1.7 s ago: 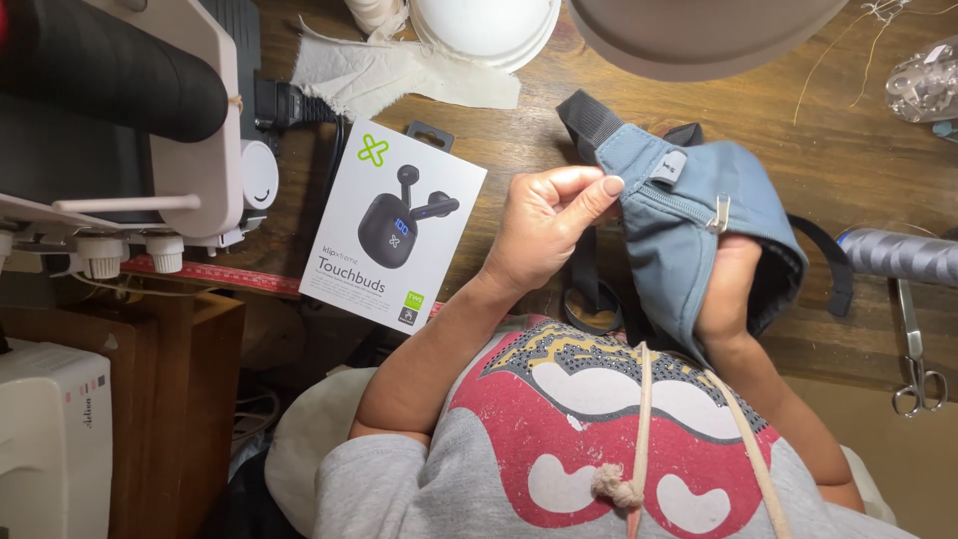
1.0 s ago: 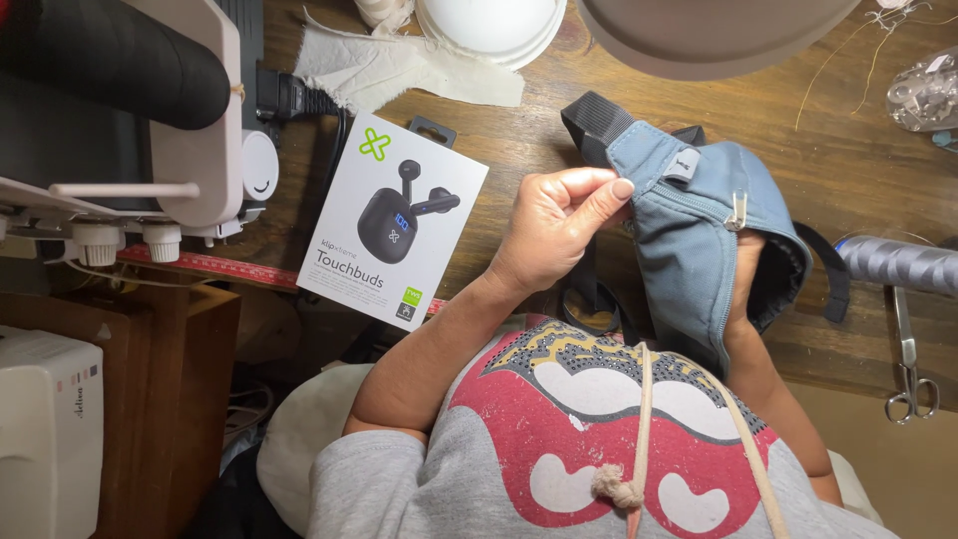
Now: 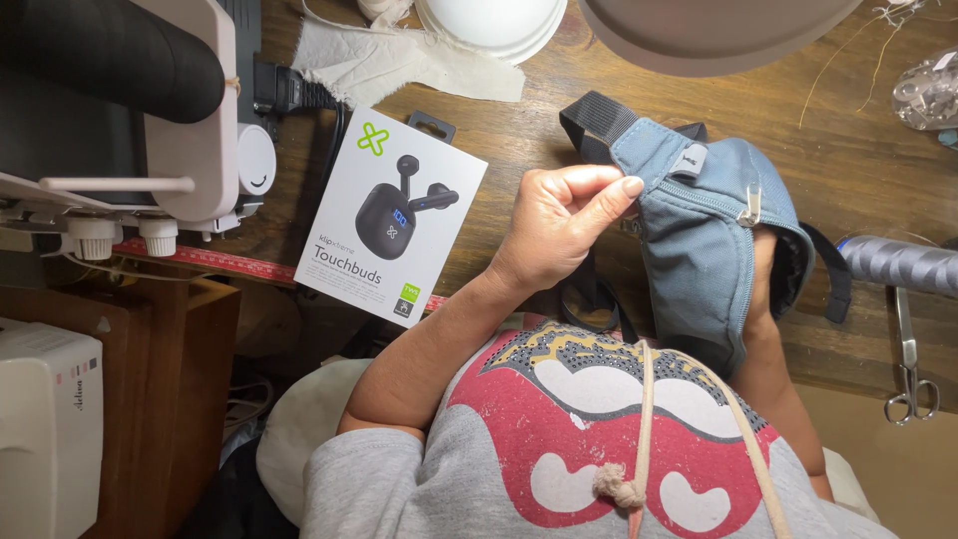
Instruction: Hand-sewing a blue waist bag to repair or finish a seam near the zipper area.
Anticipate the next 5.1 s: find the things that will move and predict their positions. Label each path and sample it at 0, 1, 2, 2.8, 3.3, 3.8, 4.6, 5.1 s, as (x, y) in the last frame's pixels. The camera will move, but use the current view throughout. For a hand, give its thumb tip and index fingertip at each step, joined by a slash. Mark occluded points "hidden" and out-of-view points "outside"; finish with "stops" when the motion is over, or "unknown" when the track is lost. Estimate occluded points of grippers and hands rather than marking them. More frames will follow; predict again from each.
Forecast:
blue waist bag: (714, 232) (723, 240) (739, 243) (773, 256) (802, 220) (682, 322) (715, 301) (671, 244)
sewing needle with thread: hidden hidden (796, 257) hidden hidden outside (924, 334) (944, 336)
left hand: (633, 186)/(643, 187) (663, 198)/(666, 204) (691, 225)/(675, 169) (720, 202)/(718, 153) (874, 119)/(933, 61) (789, 302)/(821, 300) (794, 350)/(804, 342) (788, 269)/(778, 261)
right hand: (688, 226)/(679, 204) (675, 224)/(669, 195) (819, 269)/(817, 256) unknown

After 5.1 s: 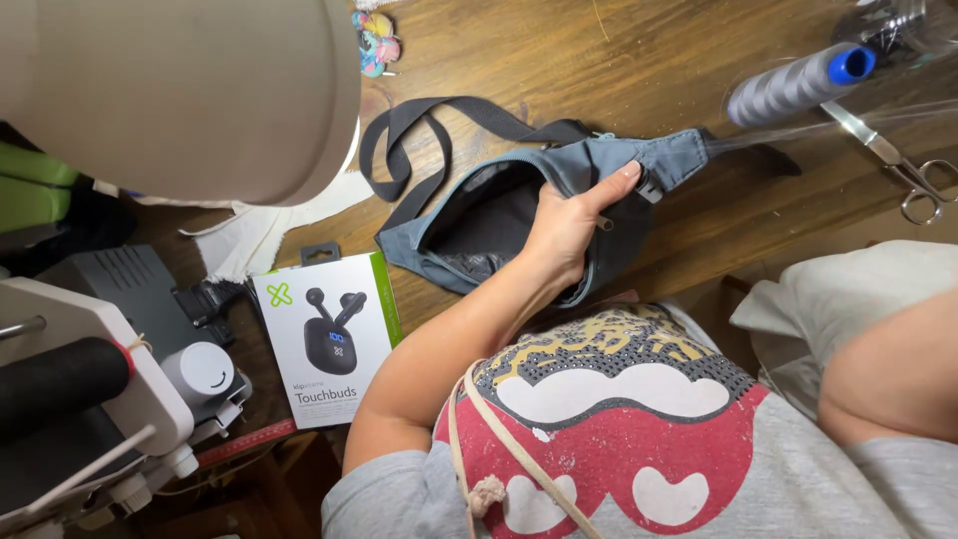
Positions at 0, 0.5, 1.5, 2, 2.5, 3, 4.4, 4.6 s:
blue waist bag: (531, 213) (530, 209) (518, 216) (517, 218) (512, 219) (512, 218) (521, 224) (517, 225)
sewing needle with thread: (742, 169) (779, 151) (674, 148) (666, 148) hidden hidden (679, 145) (673, 150)
left hand: (637, 170)/(632, 164) (642, 168)/(639, 165) (636, 175)/(643, 165) (636, 176)/(641, 166) (636, 175)/(640, 167) (637, 178)/(639, 165) (645, 188)/(647, 174) (645, 190)/(645, 183)

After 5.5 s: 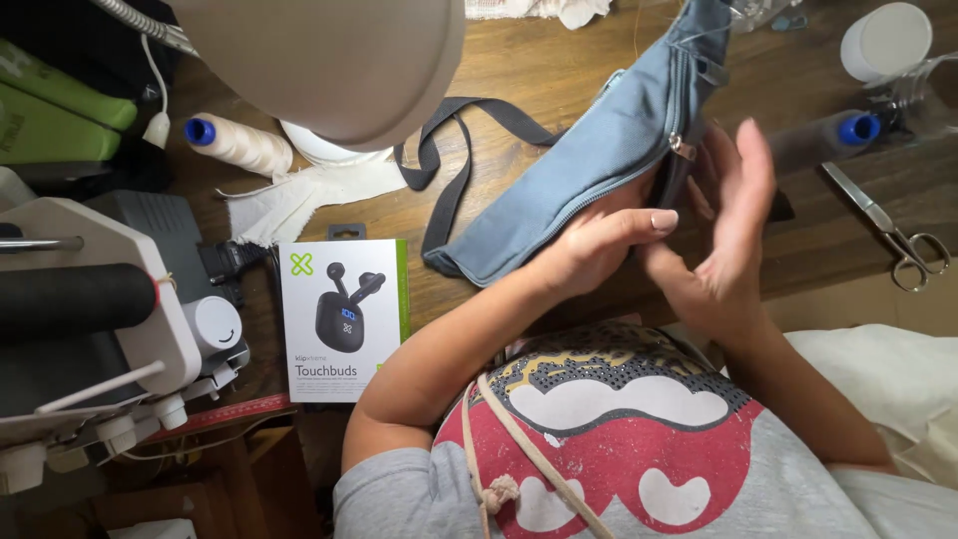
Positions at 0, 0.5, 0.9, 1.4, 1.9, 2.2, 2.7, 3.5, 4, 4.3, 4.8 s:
blue waist bag: (606, 165) (616, 170) (633, 155) (634, 203) (613, 212) (610, 209) (605, 203) (610, 203) stops
left hand: (672, 215)/(698, 140) (628, 215)/(553, 102) (581, 206)/(536, 139) (519, 113)/(516, 114) (512, 151)/(506, 100) (516, 158)/(514, 150) (504, 148)/(506, 141) (513, 150)/(512, 138) (510, 165)/(508, 138) (509, 164)/(505, 140) (513, 168)/(508, 147)
right hand: (651, 241)/(739, 133) (701, 145)/(673, 99) (615, 161)/(617, 152) (613, 270)/(602, 183) (606, 161)/(582, 167) (592, 156)/(571, 162) (587, 157)/(570, 164) (591, 172)/(579, 181) (597, 183)/(587, 193) (589, 177)/(582, 188) (589, 191)/(585, 203)

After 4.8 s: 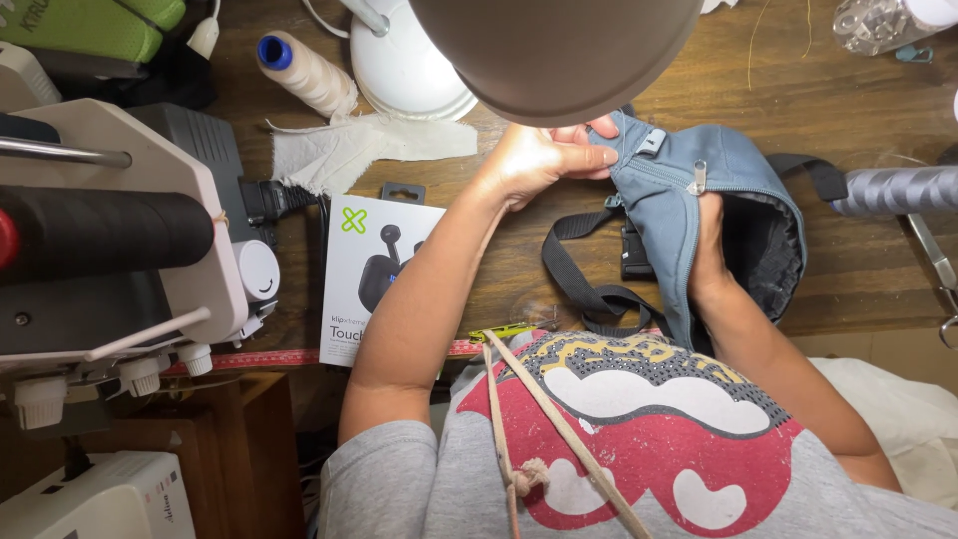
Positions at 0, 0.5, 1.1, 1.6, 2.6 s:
blue waist bag: (704, 219) (705, 222) (703, 222) (693, 220) (686, 206)
left hand: (613, 158)/(609, 133) (616, 168)/(611, 132) (614, 170)/(595, 170) (594, 152)/(565, 164) (585, 118)/(592, 120)
right hand: (676, 195)/(666, 206) (681, 205)/(673, 218) (684, 197)/(679, 213) (691, 205)/(687, 224) (725, 225)/(739, 233)

